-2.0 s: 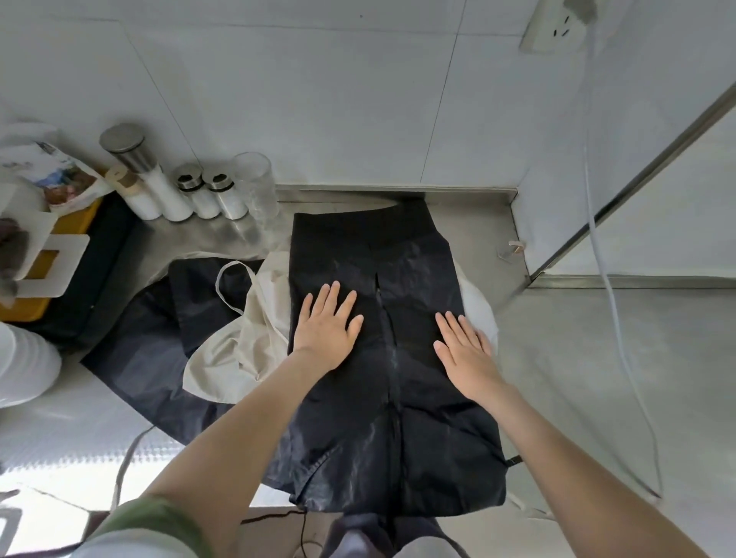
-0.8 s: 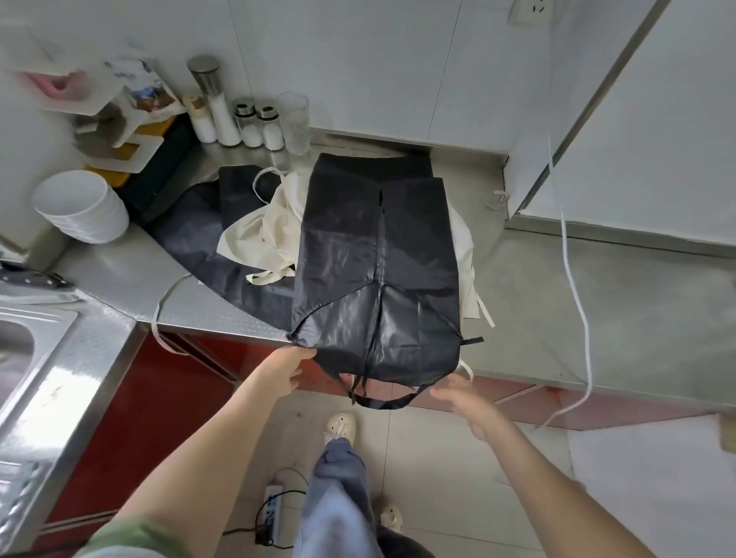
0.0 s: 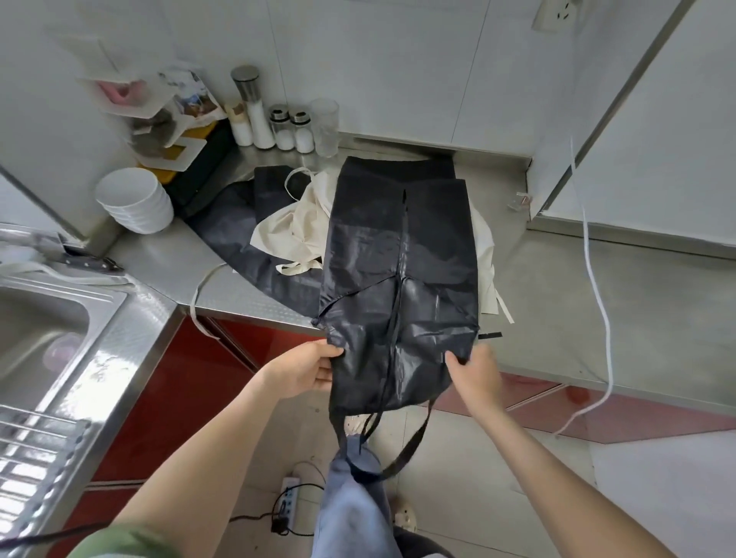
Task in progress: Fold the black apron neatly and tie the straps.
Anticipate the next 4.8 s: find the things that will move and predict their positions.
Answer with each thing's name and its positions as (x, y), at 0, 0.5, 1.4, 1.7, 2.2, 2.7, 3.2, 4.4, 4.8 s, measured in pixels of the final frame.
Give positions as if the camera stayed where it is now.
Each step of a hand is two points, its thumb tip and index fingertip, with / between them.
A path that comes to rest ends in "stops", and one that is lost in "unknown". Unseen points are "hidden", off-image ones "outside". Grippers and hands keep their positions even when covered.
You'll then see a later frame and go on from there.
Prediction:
black apron with yellow cooking print: (401, 282) (404, 273) (401, 250) (402, 252) (402, 254) (403, 256) (400, 270) (403, 270) (403, 246)
left hand: (344, 354)/(351, 355) (359, 306)/(358, 308) (402, 297)/(413, 245) (403, 295)/(414, 248) (387, 281)/(417, 272) (361, 283)/(359, 261) (336, 336)/(331, 341) (350, 310)/(357, 312) (353, 266)/(341, 271)
right hand: (446, 353)/(463, 358) (386, 344)/(399, 346) (488, 259)/(490, 265) (530, 276)/(537, 267) (445, 308)/(446, 274) (462, 331)/(476, 342) (443, 382)/(442, 370) (458, 347)/(443, 340) (460, 301)/(459, 292)

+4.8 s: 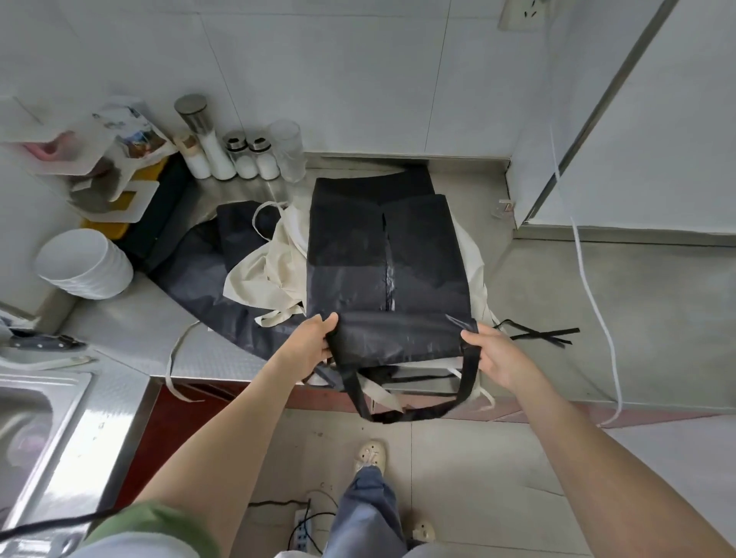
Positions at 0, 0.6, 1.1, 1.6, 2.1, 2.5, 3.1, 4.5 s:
black apron with yellow cooking print: (389, 282) (388, 281) (388, 287) (380, 256) (383, 260) (387, 255) (388, 255) (387, 263)
left hand: (338, 313)/(326, 314) (329, 328)/(326, 337) (312, 330)/(321, 334) (315, 288)/(323, 255) (347, 340)/(375, 312) (345, 280)/(345, 290) (356, 262)/(353, 248) (322, 290)/(320, 308)
right hand: (456, 335)/(453, 322) (444, 359)/(453, 347) (440, 354)/(425, 348) (446, 276)/(462, 266) (448, 283)/(442, 249) (458, 248)/(440, 254) (451, 185)/(445, 169) (461, 301)/(461, 312)

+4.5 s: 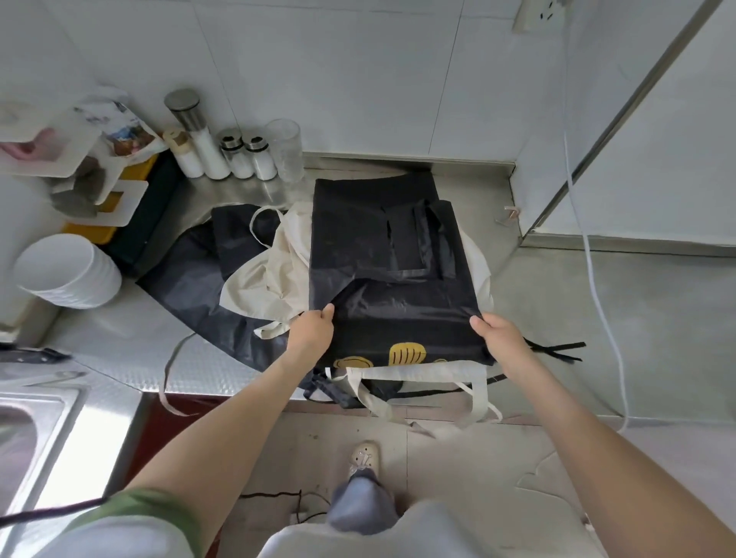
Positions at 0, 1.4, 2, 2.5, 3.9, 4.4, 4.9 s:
black apron with yellow cooking print: (393, 276) (395, 294) (392, 288) (396, 287) (397, 288) (403, 288) (413, 286)
left hand: (326, 305)/(323, 322) (375, 326)/(372, 317) (366, 278)/(355, 286) (355, 286)/(331, 271) (324, 335)/(320, 347) (361, 317)/(358, 334) (378, 304)/(360, 296)
right hand: (471, 317)/(469, 326) (423, 280)/(461, 274) (411, 251)/(424, 232) (446, 317)/(456, 290) (397, 340)/(392, 325) (387, 327)/(390, 319) (445, 320)/(446, 316)

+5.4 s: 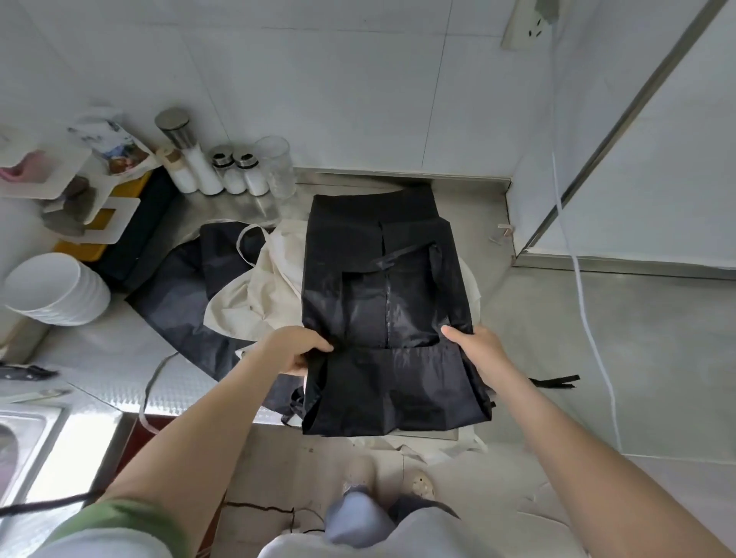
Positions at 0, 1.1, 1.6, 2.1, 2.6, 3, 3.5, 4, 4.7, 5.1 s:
black apron with yellow cooking print: (389, 311) (393, 335) (387, 337) (388, 329) (388, 302) (385, 282) (384, 287) (384, 315) (388, 320) (392, 319)
left hand: (331, 352)/(328, 350) (331, 305)/(327, 313) (320, 290)/(325, 289) (329, 237)/(327, 250) (334, 205)/(338, 211) (321, 203)/(328, 189) (378, 155)/(384, 167) (323, 175)/(336, 209) (372, 265)/(378, 275) (345, 292)/(336, 296)
right hand: (441, 328)/(448, 333) (454, 317)/(454, 314) (445, 291)/(433, 272) (428, 228)/(434, 240) (434, 193)/(426, 196) (439, 187)/(432, 176) (368, 166)/(365, 153) (414, 283)/(426, 264) (431, 285)/(430, 281) (435, 279)/(429, 282)

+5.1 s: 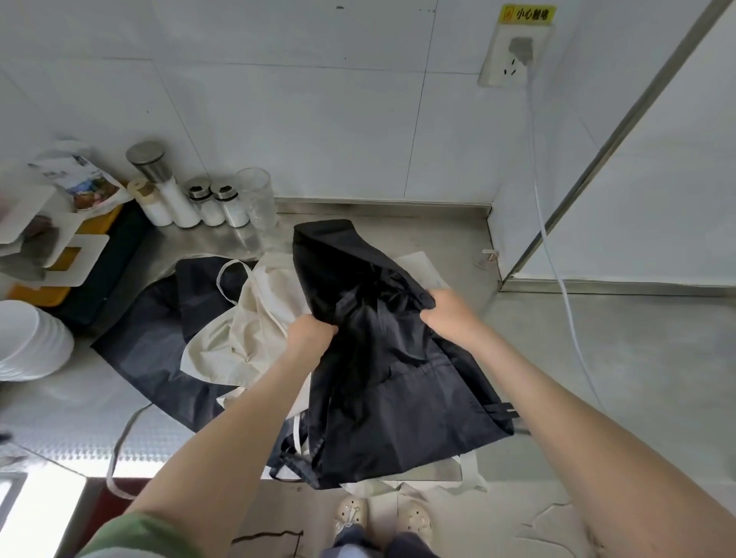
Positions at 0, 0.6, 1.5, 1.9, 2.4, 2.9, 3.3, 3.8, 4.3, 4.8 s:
black apron with yellow cooking print: (385, 357) (355, 354) (381, 309) (380, 278) (378, 353) (384, 368) (374, 352) (373, 331) (372, 337) (367, 337)
left hand: (335, 330)/(326, 334) (357, 300)/(355, 304) (320, 273)/(313, 275) (314, 275)/(314, 254) (322, 366)/(297, 373) (308, 304)/(302, 314) (311, 291)/(297, 313) (355, 314)/(349, 290) (381, 340)/(377, 304) (432, 305)/(434, 285)
right hand: (428, 314)/(422, 317) (388, 297)/(359, 278) (422, 304)/(426, 287) (442, 258)/(444, 256) (407, 382)/(392, 339) (402, 327)/(403, 326) (405, 312)/(411, 318) (407, 323)/(410, 287) (488, 359)/(511, 338) (518, 323)/(528, 328)

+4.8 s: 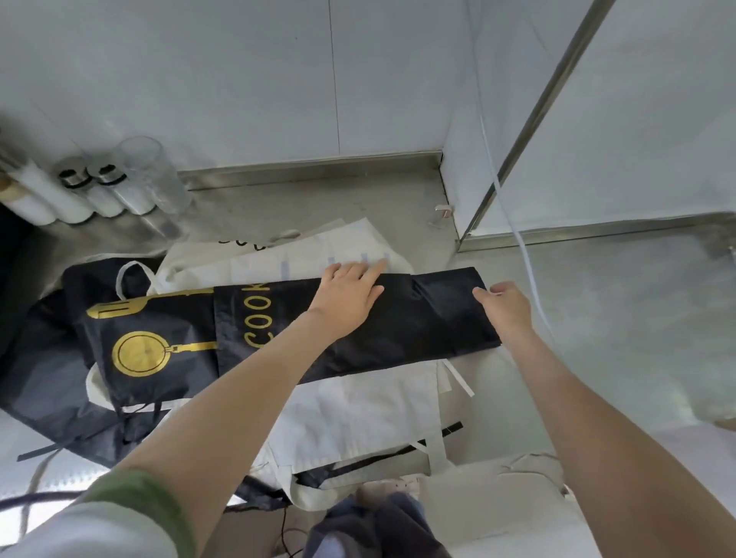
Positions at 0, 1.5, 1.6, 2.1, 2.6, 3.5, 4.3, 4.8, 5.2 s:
black apron with yellow cooking print: (311, 328) (314, 332) (318, 333) (292, 334) (295, 335) (284, 341) (286, 338) (296, 335) (285, 340)
left hand: (378, 284)/(380, 259) (137, 403)/(114, 384) (153, 420)/(135, 392) (144, 410)/(147, 384) (119, 353)/(138, 369) (142, 376)/(149, 362) (138, 366)/(138, 361) (134, 375)/(127, 365) (148, 364)/(102, 315)
right hand: (478, 289)/(489, 290) (211, 380)/(174, 335) (170, 413)/(123, 377) (129, 351)/(136, 352) (174, 372)/(186, 387) (142, 404)/(148, 419) (174, 398)/(172, 425) (276, 394)/(271, 417) (343, 387)/(322, 374)

